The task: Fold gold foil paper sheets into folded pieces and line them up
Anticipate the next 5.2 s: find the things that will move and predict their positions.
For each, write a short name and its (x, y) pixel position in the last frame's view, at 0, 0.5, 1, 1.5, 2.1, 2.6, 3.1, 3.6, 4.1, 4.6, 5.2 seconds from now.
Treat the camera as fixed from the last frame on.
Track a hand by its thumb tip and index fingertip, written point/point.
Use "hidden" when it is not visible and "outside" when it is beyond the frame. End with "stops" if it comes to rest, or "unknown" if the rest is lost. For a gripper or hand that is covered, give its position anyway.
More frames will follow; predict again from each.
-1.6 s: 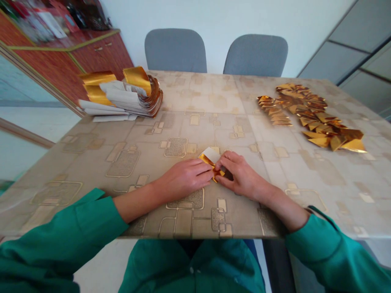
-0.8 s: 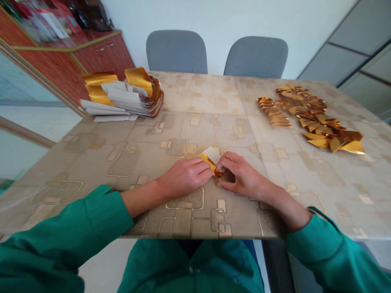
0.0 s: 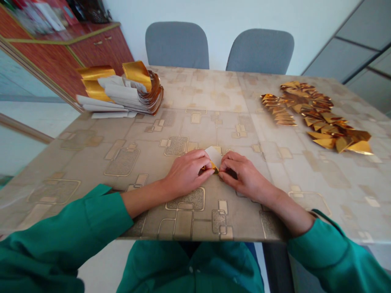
left hand: (212, 170)/(208, 172) (210, 168)/(207, 170) (210, 168)/(206, 169) (210, 168)/(206, 167) (207, 179)/(212, 174) (205, 179)/(213, 176) (203, 179)/(213, 174) (199, 177)/(211, 172) (208, 178)/(214, 173) (203, 173)/(208, 171) (206, 171)/(206, 171)
right hand: (221, 173)/(223, 177) (221, 170)/(223, 174) (220, 171)/(222, 172) (220, 170)/(221, 173) (220, 171)/(222, 173) (220, 171)/(220, 171) (221, 171)/(214, 167) (221, 171)/(214, 166) (226, 171)/(216, 166) (223, 172)/(218, 169) (214, 181)/(210, 175)

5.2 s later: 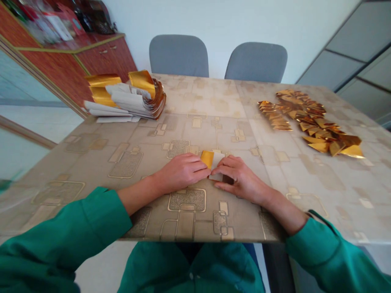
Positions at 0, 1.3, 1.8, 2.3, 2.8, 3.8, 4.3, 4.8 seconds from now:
gold foil paper sheet with white backing: (212, 162) (211, 166) (211, 166) (211, 167) (210, 167) (212, 179) stops
left hand: (207, 173)/(207, 174) (205, 192)/(210, 183) (205, 192)/(213, 181) (204, 191)/(212, 182) (203, 190)/(212, 181) (204, 182)/(207, 181) (204, 183)/(209, 180) (209, 193)/(205, 187)
right hand: (215, 183)/(211, 177) (216, 176)/(221, 179) (213, 173)/(221, 176) (214, 173)/(220, 168) (215, 173)/(217, 168) (218, 181)/(211, 180) (220, 182)/(212, 181) (218, 197)/(213, 186)

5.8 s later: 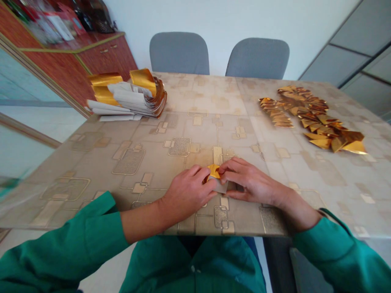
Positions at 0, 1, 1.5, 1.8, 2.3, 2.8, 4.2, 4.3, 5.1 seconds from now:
left hand: (212, 191)/(209, 188) (213, 209)/(221, 185) (212, 220)/(217, 189) (212, 220)/(216, 189) (212, 217)/(216, 187) (211, 218)/(214, 189) (207, 203)/(212, 186) (207, 193)/(210, 184) (208, 187)/(206, 179)
right hand: (224, 193)/(224, 187) (220, 181)/(225, 184) (220, 181)/(225, 185) (219, 181)/(224, 182) (219, 185)/(219, 184) (218, 183)/(221, 181) (225, 180)/(221, 182) (224, 180)/(220, 181) (221, 186)/(216, 173)

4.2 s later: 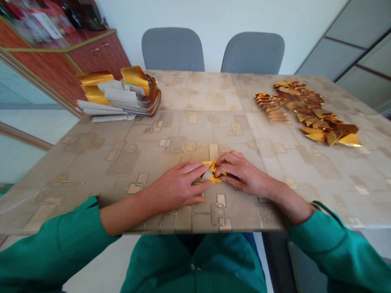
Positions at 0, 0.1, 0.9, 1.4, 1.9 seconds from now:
left hand: (204, 200)/(208, 184) (204, 191)/(206, 182) (204, 185)/(203, 177) (203, 181)/(201, 180) (203, 179)/(205, 177)
right hand: (221, 178)/(218, 179) (220, 177)/(216, 179) (217, 183)/(212, 170) (214, 187)/(208, 176) (212, 185)/(209, 176)

